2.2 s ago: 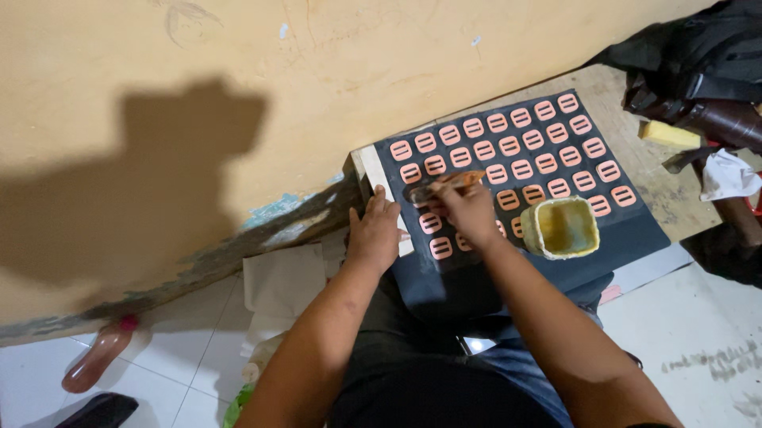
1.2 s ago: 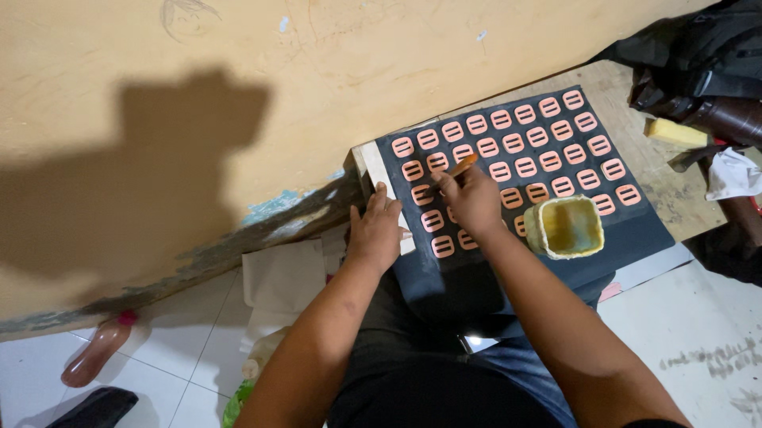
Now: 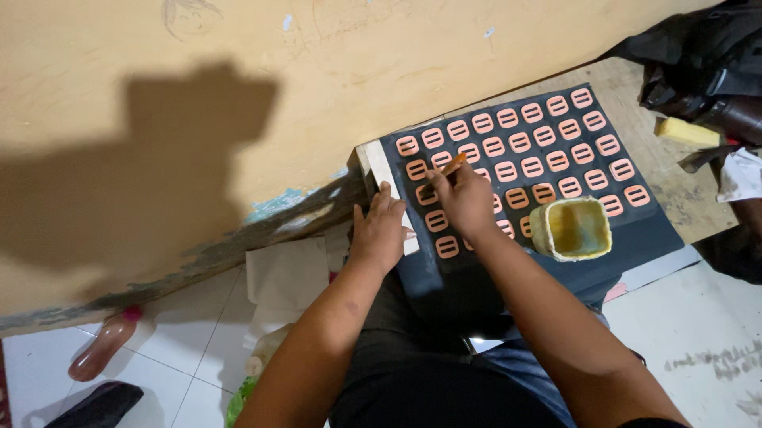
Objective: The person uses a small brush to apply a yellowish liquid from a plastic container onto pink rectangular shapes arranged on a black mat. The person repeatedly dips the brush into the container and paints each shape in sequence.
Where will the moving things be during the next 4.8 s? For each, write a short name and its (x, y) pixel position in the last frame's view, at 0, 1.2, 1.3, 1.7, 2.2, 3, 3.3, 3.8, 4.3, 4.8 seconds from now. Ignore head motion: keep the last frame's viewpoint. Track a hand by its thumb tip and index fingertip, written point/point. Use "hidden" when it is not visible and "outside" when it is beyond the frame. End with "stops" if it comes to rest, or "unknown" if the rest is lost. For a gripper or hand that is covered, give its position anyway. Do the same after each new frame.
small orange-handled paintbrush: (445, 172) (429, 166) (420, 154) (481, 132) (582, 213) (456, 205) (453, 191) (453, 158) (449, 213) (467, 204)
right hand: (429, 173)/(444, 175) (411, 173)/(421, 171) (401, 157)/(412, 159) (477, 131)/(476, 122) (566, 216)/(580, 210) (451, 203)/(454, 207) (441, 190)/(455, 187) (433, 165)/(454, 167) (434, 214)/(447, 211) (453, 214)/(458, 210)

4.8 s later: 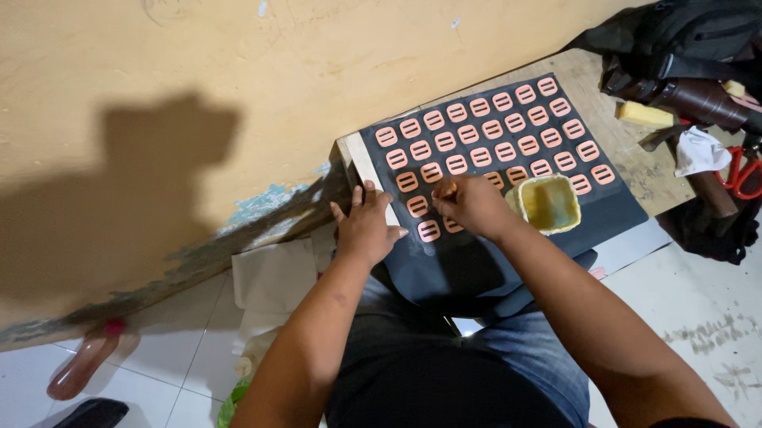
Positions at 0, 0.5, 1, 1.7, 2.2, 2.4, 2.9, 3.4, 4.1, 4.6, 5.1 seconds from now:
small orange-handled paintbrush: (446, 191) (455, 198) (497, 161) (581, 196) (525, 210) (467, 192) (462, 204) (444, 194) (445, 195) (440, 183) (432, 180)
right hand: (433, 201)/(438, 198) (445, 195)/(457, 200) (487, 165)/(490, 169) (566, 201)/(578, 196) (519, 208)/(517, 202) (457, 189)/(465, 192) (451, 200)/(458, 210) (431, 199)/(436, 193) (437, 199)/(440, 195) (432, 182)/(437, 194) (418, 182)/(437, 181)

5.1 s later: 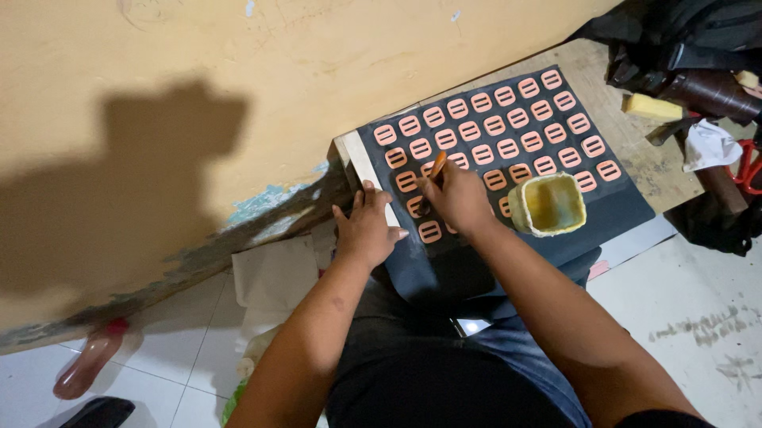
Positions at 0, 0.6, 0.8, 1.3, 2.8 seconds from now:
small orange-handled paintbrush: (432, 178) (428, 180) (413, 199) (441, 158) (412, 184)
right hand: (418, 181)/(437, 178) (413, 182)/(427, 181) (401, 208)/(413, 195) (424, 166)/(442, 169) (413, 201)/(412, 187)

